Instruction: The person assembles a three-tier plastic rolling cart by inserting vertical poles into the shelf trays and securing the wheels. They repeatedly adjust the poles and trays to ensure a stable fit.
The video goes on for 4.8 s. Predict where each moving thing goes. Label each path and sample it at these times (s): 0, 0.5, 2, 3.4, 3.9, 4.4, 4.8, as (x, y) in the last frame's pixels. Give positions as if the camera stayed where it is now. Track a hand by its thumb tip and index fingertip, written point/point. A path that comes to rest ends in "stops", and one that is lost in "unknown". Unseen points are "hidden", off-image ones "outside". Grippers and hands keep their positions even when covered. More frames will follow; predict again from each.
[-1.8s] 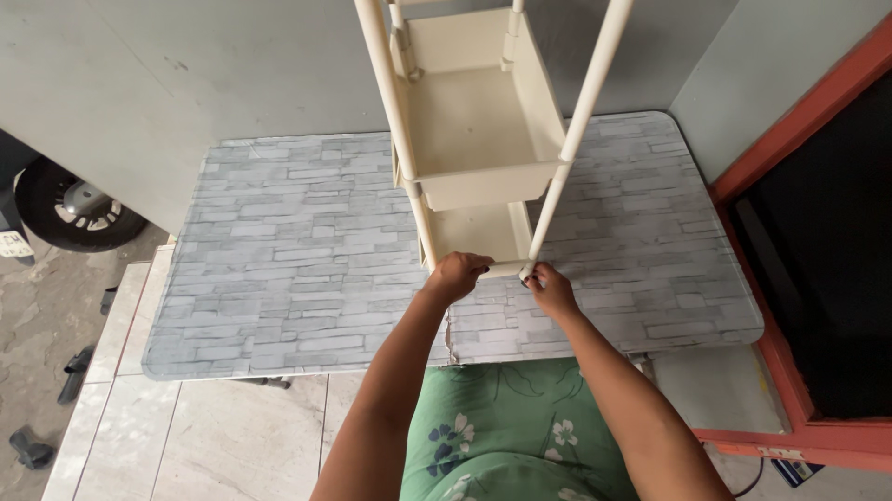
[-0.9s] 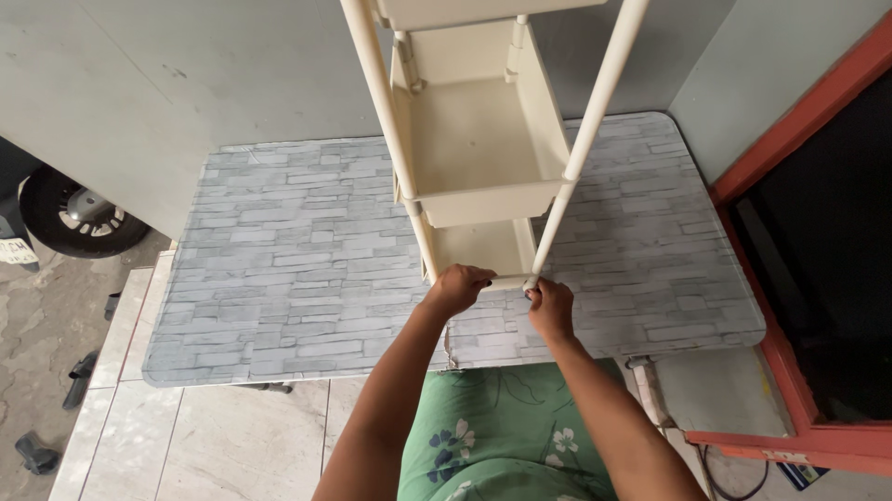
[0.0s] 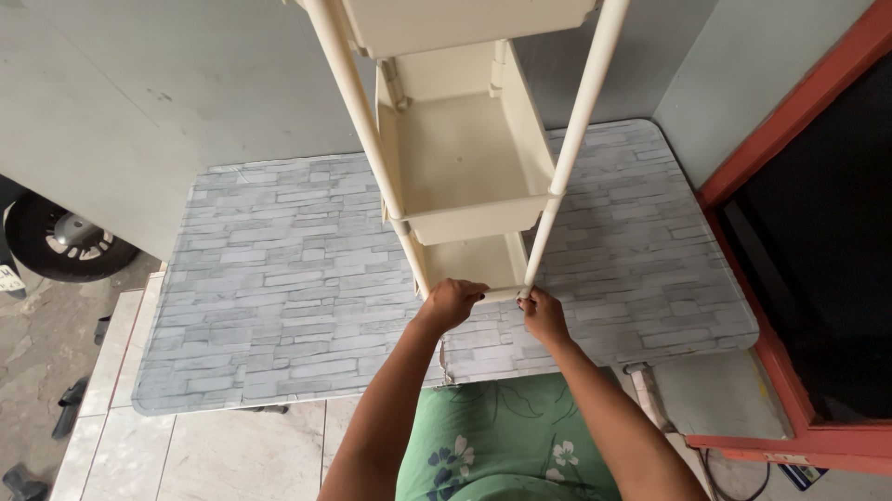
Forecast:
left hand: (479, 294)/(486, 287) (480, 292)/(485, 285) (428, 305)/(413, 286) (432, 301)/(433, 282) stops
right hand: (523, 299)/(520, 295) (521, 297)/(520, 293) (524, 304)/(522, 292) (525, 301)/(525, 295) (531, 295)/(529, 275) (532, 275)/(524, 268) (532, 273)/(525, 265)

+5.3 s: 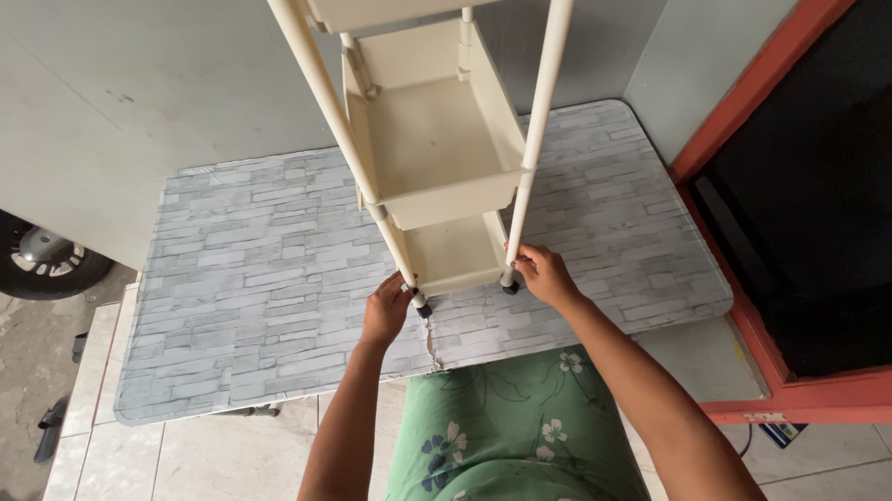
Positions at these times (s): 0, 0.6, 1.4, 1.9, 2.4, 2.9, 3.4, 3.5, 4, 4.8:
left hand: (413, 290)/(412, 273) (411, 289)/(410, 271) (412, 289)/(411, 273) (414, 290)/(413, 274) (416, 289)/(415, 272) (418, 289)/(417, 271) (420, 290)/(416, 271) (419, 289)/(416, 270) (462, 292)/(458, 270) (487, 286)/(486, 284)
right hand: (515, 261)/(507, 244) (526, 317)/(521, 286) (517, 294)/(518, 270) (507, 286)/(506, 277) (506, 283)/(509, 271) (509, 281)/(509, 265) (504, 279)/(510, 271) (504, 284)/(512, 270) (508, 284)/(509, 274) (493, 299)/(511, 290)

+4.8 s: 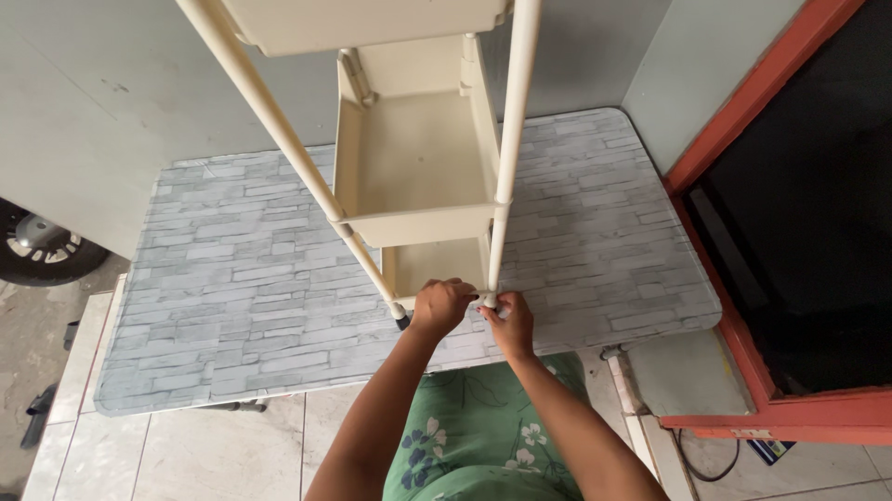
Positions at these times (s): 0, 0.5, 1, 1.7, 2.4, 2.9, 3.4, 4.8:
right hand: (480, 307)/(498, 298) (484, 304)/(493, 298) (475, 305)/(497, 299) (486, 307)/(495, 301) (482, 305)/(495, 298) (484, 309)/(496, 298) (483, 307)/(501, 298) (501, 281)/(512, 271)

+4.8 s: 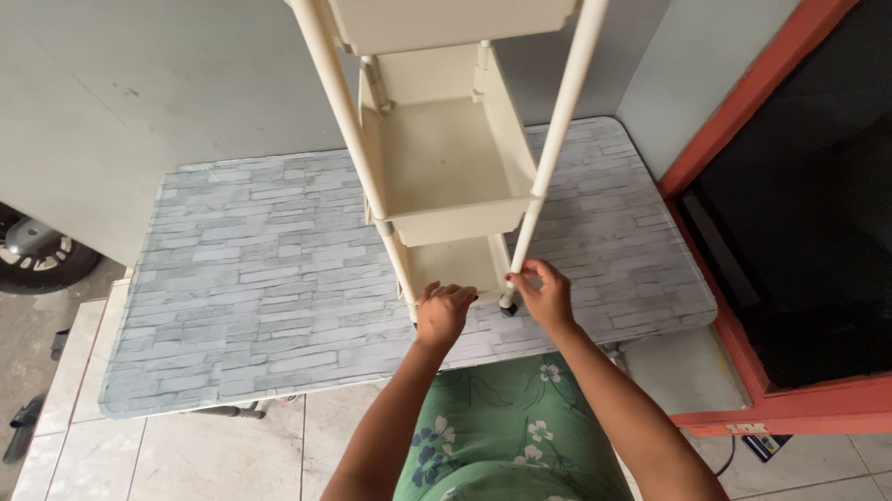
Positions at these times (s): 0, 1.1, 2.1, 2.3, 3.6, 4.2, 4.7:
cream three-tier plastic rolling cart: (449, 170) (455, 171) (461, 160) (462, 159) (460, 163) (460, 165) (480, 160)
left hand: (472, 295)/(471, 291) (410, 296)/(409, 282) (435, 292)/(433, 278) (435, 292)/(435, 279) (436, 293)/(437, 277) (438, 294)/(439, 281) (487, 290)/(485, 279)
right hand: (507, 275)/(517, 266) (518, 277)/(518, 268) (526, 294)/(533, 275) (522, 292)/(526, 277) (514, 293)/(522, 278) (520, 298)/(532, 273) (499, 319)/(503, 302)

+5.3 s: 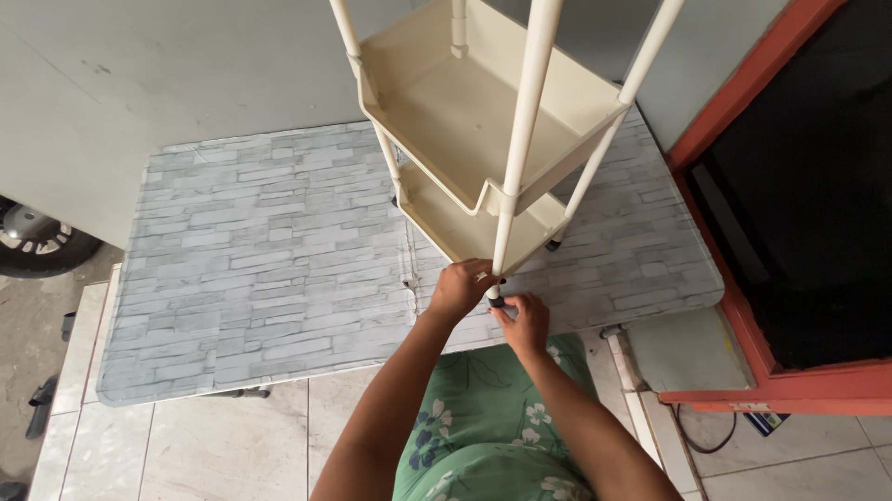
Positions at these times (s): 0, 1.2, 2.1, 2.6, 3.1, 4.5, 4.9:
cream three-tier plastic rolling cart: (485, 143) (486, 145) (484, 141) (462, 153) (449, 151) (506, 137) (518, 137)
left hand: (498, 279)/(496, 270) (489, 281)/(494, 272) (466, 274)/(465, 266) (481, 284)/(483, 289) (467, 277)/(471, 274) (425, 254)/(424, 244) (462, 272)/(459, 260)
right hand: (490, 310)/(506, 303) (487, 313)/(500, 298) (529, 279)/(528, 244) (531, 266)/(530, 235) (531, 264)/(527, 232) (586, 219)/(584, 206) (601, 204)/(598, 191)

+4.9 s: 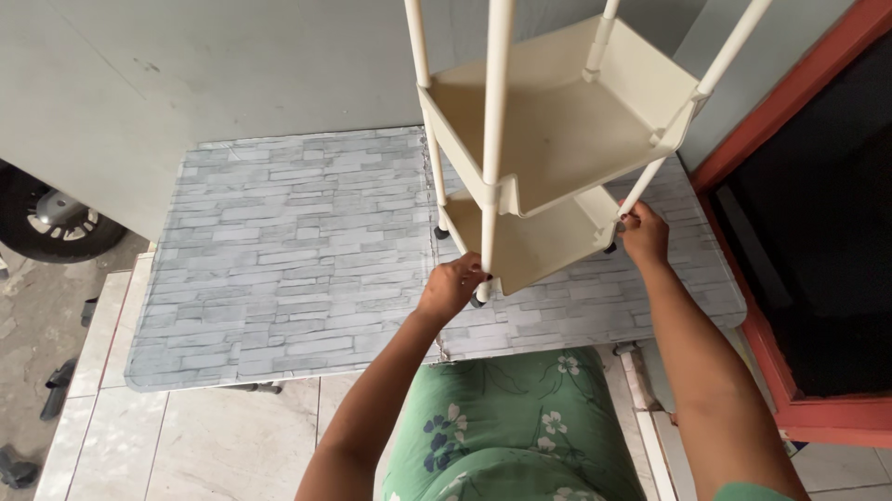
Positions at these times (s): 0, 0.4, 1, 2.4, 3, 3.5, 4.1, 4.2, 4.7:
cream three-tier plastic rolling cart: (546, 146) (545, 154) (551, 155) (533, 143) (528, 145) (525, 151) stops
left hand: (485, 275)/(482, 264) (499, 291)/(493, 279) (461, 250)/(458, 231) (455, 230)/(452, 221) (471, 261)/(462, 251) (508, 265)/(518, 261) (525, 278)/(531, 273) (543, 279)/(545, 266) (572, 268)/(576, 261)
right hand: (623, 216)/(620, 203) (619, 216)/(618, 189) (550, 285)/(547, 269) (569, 269)/(563, 262) (563, 287)/(564, 275) (535, 299)/(546, 287) (550, 304)/(560, 285) (551, 301)/(560, 282) (549, 294)/(550, 285)

